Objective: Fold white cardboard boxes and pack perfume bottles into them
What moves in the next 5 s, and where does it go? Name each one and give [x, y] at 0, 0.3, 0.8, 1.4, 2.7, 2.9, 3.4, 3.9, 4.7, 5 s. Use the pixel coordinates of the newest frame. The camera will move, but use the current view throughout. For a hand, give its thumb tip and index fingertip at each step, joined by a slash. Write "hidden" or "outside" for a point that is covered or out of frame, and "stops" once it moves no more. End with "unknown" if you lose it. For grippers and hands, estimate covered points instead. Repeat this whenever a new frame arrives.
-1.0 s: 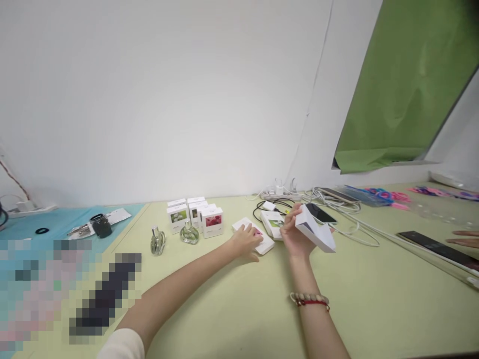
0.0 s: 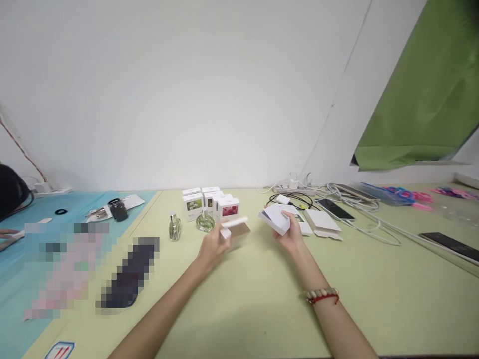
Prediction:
white cardboard insert: [276, 219] [266, 214] [260, 215] [261, 220] [241, 221] [238, 223] [234, 229] [234, 235] [231, 229] [230, 229]
white box with red flower picture: [236, 231] [235, 245] [245, 254] [243, 255] [239, 247] [235, 246] [235, 245] [234, 247] [230, 240] [231, 239]
left hand: [230, 237]/[229, 224] [222, 229]/[216, 219] [240, 244]/[236, 229] [244, 248]/[227, 234] [226, 232]/[223, 215] [221, 228]/[225, 220] [223, 233]/[222, 221] [223, 231]/[228, 235] [234, 243]/[226, 228] [229, 238]/[229, 232]
right hand: [281, 213]/[274, 206] [272, 212]/[271, 206] [268, 214]/[269, 206] [268, 215]/[270, 208] [254, 224]/[254, 206] [249, 228]/[248, 221] [247, 228]/[242, 221] [244, 235]/[243, 239] [242, 230]/[237, 224] [239, 232]/[236, 235]

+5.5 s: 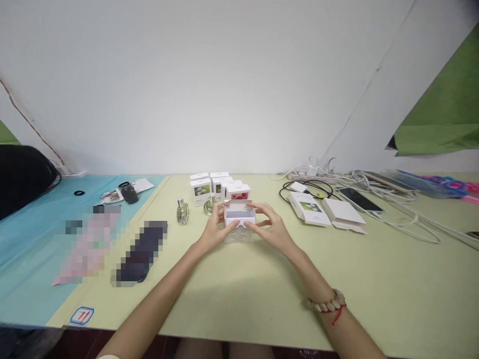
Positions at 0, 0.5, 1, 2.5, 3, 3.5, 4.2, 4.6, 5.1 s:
white cardboard insert: [240, 217] [241, 221] [227, 250] hidden [232, 296] [235, 293] [235, 293] [235, 294] [229, 252]
white box with red flower picture: [239, 225] [240, 225] [231, 251] [179, 234] [226, 303] [232, 301] [229, 305] [229, 306] [234, 265]
pale green perfume bottle with silver cap: [183, 212] [183, 212] [183, 212] [183, 212] [183, 212] [187, 211] [192, 214] stops
left hand: [238, 222]/[230, 207] [238, 223]/[238, 209] [224, 257]/[228, 233] [186, 214]/[186, 232] [225, 295]/[239, 278] [231, 295]/[242, 276] [231, 294]/[242, 277] [231, 296]/[243, 278] [227, 251]/[230, 234]
right hand: [249, 223]/[246, 207] [257, 216]/[252, 215] [238, 217]/[237, 215] [212, 207]/[214, 204] [183, 215]/[178, 191] [189, 214]/[181, 207] [208, 208]/[201, 204] [207, 207]/[212, 205] [200, 187]/[220, 196]

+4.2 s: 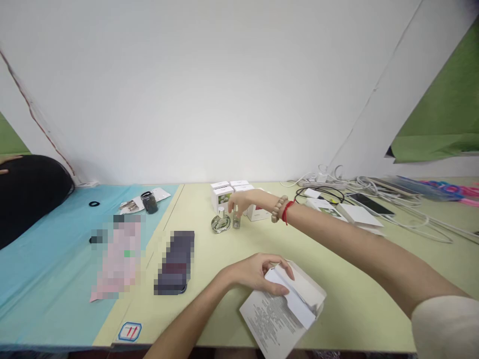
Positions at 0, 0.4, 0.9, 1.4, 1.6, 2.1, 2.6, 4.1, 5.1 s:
white cardboard insert: [293, 297] [293, 299] [277, 258] hidden hidden hidden hidden hidden hidden
white box with red flower picture: [281, 312] [281, 313] [276, 271] [240, 250] [273, 273] [300, 221] [303, 216] stops
white box with white flower picture: [254, 194] [254, 194] [254, 194] [254, 194] [254, 194] [254, 194] [252, 198] [267, 256] [276, 264]
left hand: [292, 298]/[294, 282] [293, 301]/[295, 283] [278, 257]/[272, 240] [254, 236]/[260, 249] [269, 242]/[269, 245] [278, 262]/[277, 245] [279, 264]/[287, 262] [271, 273]/[271, 254] [274, 281]/[265, 236]
right hand: [239, 215]/[230, 212] [237, 214]/[239, 212] [234, 196]/[249, 203] [292, 237]/[274, 234] [298, 254]/[281, 236] [320, 235]/[306, 216] [248, 194]/[259, 180] [273, 261]/[265, 250] [281, 262]/[273, 250]

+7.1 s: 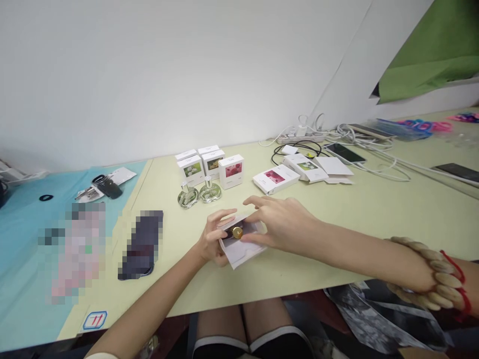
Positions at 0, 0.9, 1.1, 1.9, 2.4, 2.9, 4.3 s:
white box with white flower picture: [242, 242] [229, 216] [232, 211] [232, 210] [229, 204] [213, 202] [203, 260]
pale green perfume bottle with silver cap: [210, 191] [210, 191] [210, 191] [210, 191] [210, 191] hidden [217, 201]
pink perfume bottle with gold cap: [237, 233] hidden hidden [252, 205] [245, 198] [267, 178] [249, 198]
left hand: [241, 254]/[230, 229] [221, 205]/[236, 211] [240, 230]/[230, 194] [237, 227]/[224, 197] [232, 218]/[227, 200] [223, 211]/[212, 200] [185, 243]/[215, 232]
right hand: [243, 238]/[250, 233] [240, 196]/[238, 200] [236, 213]/[236, 210] [240, 201]/[242, 198] [233, 193]/[234, 191] [263, 169]/[265, 169] [218, 204]/[212, 192]

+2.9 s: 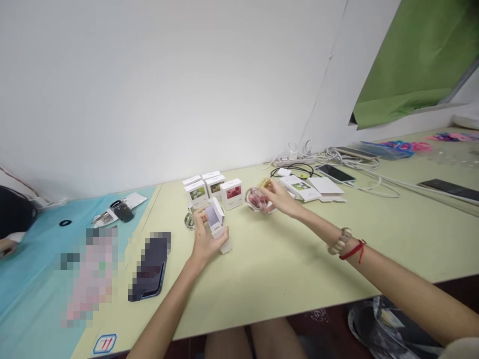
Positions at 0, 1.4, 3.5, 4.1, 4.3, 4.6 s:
white box with white flower picture: [216, 221] [208, 274] [179, 241] [216, 231] [220, 228] [220, 227]
pale green perfume bottle with silver cap: [191, 219] [191, 219] [201, 226] [214, 218] [210, 211] [211, 215]
pale green perfume bottle with silver cap: hidden [220, 220] [224, 207] stops
left hand: [225, 230]/[214, 219] [192, 256]/[218, 248] [158, 219]/[197, 216] [211, 225]/[210, 221] [217, 228]/[211, 225] [218, 229]/[210, 222]
right hand: [257, 191]/[259, 191] [220, 224]/[215, 212] [200, 237]/[197, 227] [218, 217]/[216, 198] [213, 210]/[212, 198] [214, 219]/[209, 208]

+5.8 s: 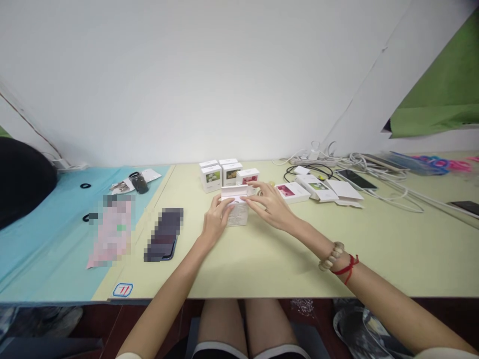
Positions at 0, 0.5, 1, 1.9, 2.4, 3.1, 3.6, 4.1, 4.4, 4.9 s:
white box with white flower picture: [236, 207] [235, 208] [237, 209] [234, 210] [217, 186] stops
left hand: [231, 207]/[234, 200] [229, 208]/[233, 205] [230, 208]/[232, 205] [238, 214]/[224, 192] [218, 186]/[210, 178] [216, 192]/[206, 181] [217, 190]/[208, 179] [220, 191]/[206, 179] [222, 193]/[212, 183] [235, 203]/[241, 199]
right hand: [250, 202]/[243, 200] [248, 187]/[245, 183] [244, 200]/[238, 198] [242, 214]/[235, 201] [304, 183]/[300, 178] [385, 184]/[379, 180] [351, 175]/[361, 172] [295, 171]/[291, 168] [285, 190]/[284, 179] [289, 188]/[292, 180]

